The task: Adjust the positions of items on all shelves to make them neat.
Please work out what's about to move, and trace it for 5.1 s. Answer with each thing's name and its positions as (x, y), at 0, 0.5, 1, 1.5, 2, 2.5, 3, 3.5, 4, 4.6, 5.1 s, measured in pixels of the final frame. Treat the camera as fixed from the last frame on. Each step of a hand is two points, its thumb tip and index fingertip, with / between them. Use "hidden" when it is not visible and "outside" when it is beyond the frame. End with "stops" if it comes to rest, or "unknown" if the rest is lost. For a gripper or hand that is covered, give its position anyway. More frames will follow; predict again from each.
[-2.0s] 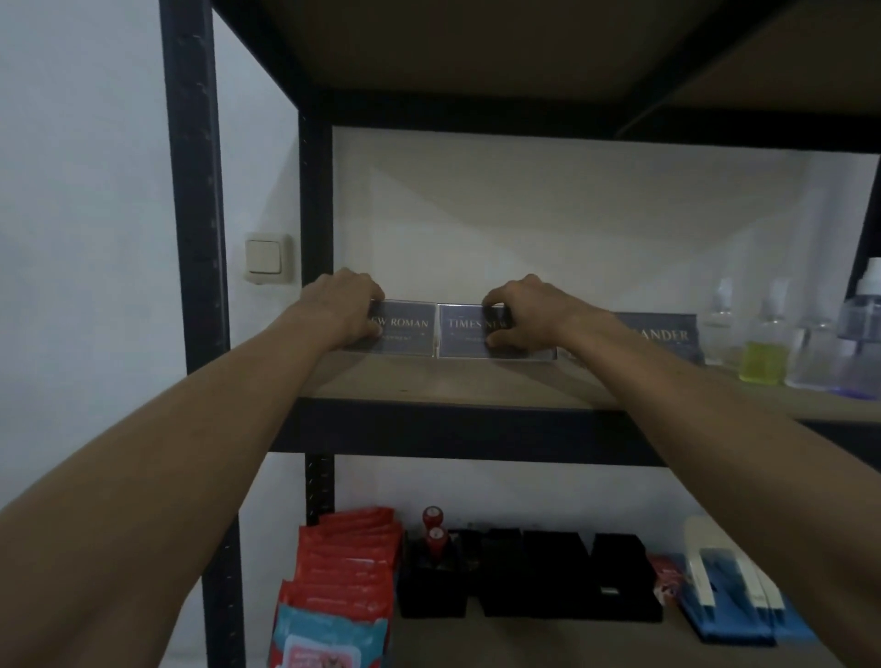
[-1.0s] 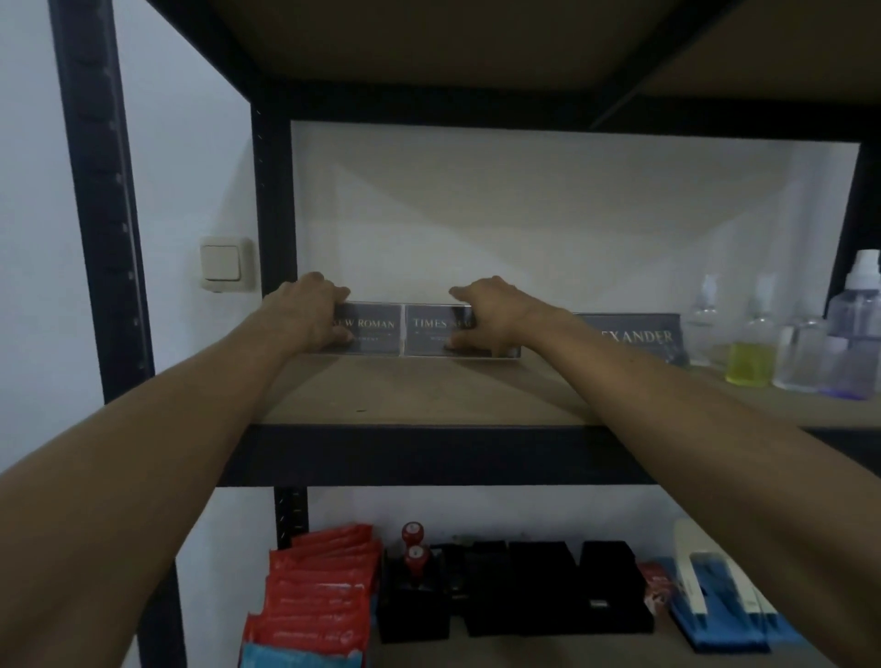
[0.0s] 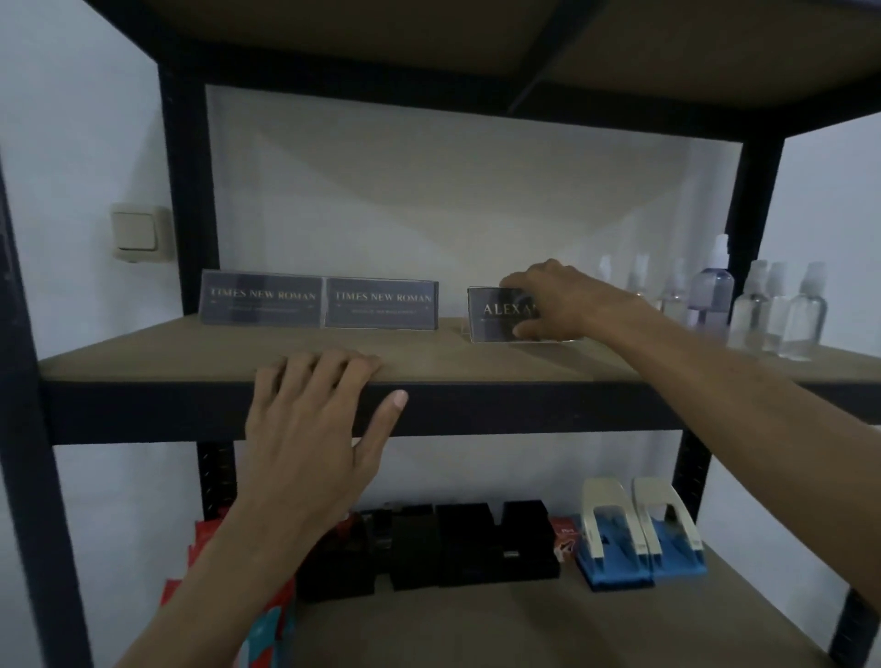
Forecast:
Alexander nameplate: (520, 314) (494, 307) stops
small yellow spray bottle: (637, 280) (637, 280) (637, 280) (637, 280) (637, 280) (594, 296) (559, 302) stops
small clear spray bottle: (604, 271) (604, 271) (604, 271) (604, 271) (604, 271) (604, 271) (604, 271) (604, 271) (594, 302) stops
small clear spray bottle: (672, 298) (672, 298) (672, 298) (672, 298) (672, 298) (672, 298) (672, 298) (672, 298) (672, 298) (672, 298) (679, 317)
left hand: (391, 393)/(363, 372) (391, 393)/(364, 372) (392, 397)/(359, 375) (533, 418)/(494, 376) (563, 415)/(526, 379) stops
right hand: (517, 333)/(513, 302) (483, 326)/(485, 294) (477, 322)/(478, 278) (620, 237)/(625, 214) (632, 263)/(632, 233) (588, 249)/(582, 231) (563, 255)/(560, 238) (607, 223)/(608, 202) (607, 254)/(605, 245) (646, 226)/(649, 199) (667, 255)/(676, 235)

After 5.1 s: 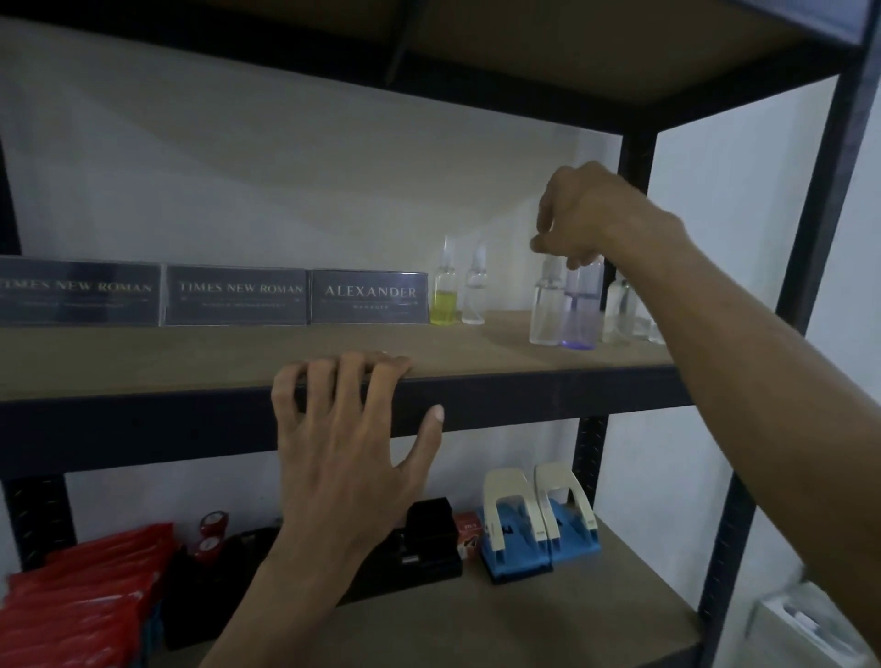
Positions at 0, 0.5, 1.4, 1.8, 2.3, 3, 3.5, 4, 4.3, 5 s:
small clear spray bottle: (548, 303) (495, 292) (464, 291) stops
tall purple spray bottle: (582, 299) (582, 299) (582, 299) (581, 292) (493, 283) stops
small clear spray bottle: (618, 310) (618, 310) (618, 310) (618, 310) (618, 310) (618, 310) (599, 294) (515, 288) (504, 281) hidden
left hand: (428, 412)/(387, 372) (430, 409)/(387, 371) (433, 406)/(392, 371) (475, 407)/(434, 372) (478, 407)/(435, 371) (477, 406)/(433, 370) (478, 402)/(435, 371) stops
right hand: (542, 240)/(550, 220) (508, 241)/(499, 232) (513, 203)/(533, 156) (558, 263)/(582, 211) (486, 260)/(496, 217) (578, 234)/(610, 209) (593, 298)/(604, 267) (508, 282)/(515, 270) (494, 281)/(497, 278) (659, 232)/(704, 211)

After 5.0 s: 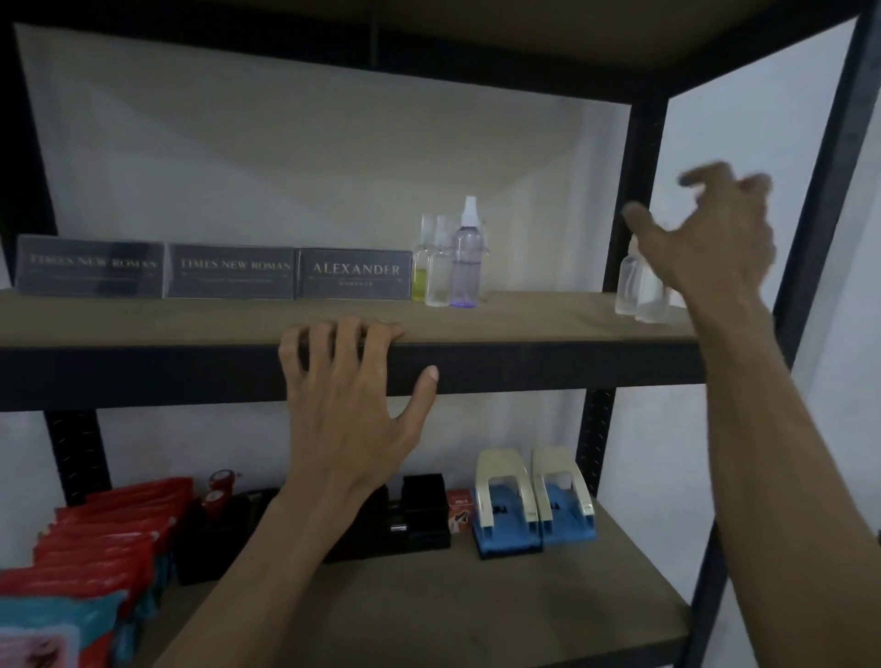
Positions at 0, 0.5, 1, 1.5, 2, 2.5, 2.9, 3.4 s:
small clear spray bottle: (652, 292) (586, 276) (500, 270) (490, 269) stops
small clear spray bottle: (629, 281) (629, 281) (629, 281) (629, 281) (638, 276) (560, 269) (518, 265) (510, 264)
right hand: (629, 204)/(684, 180) (573, 280)/(591, 257) (501, 289)/(508, 269) (497, 279)/(513, 256) (626, 302)/(659, 295) (553, 291)/(571, 283) (509, 287)/(524, 278) (504, 298)/(509, 290)

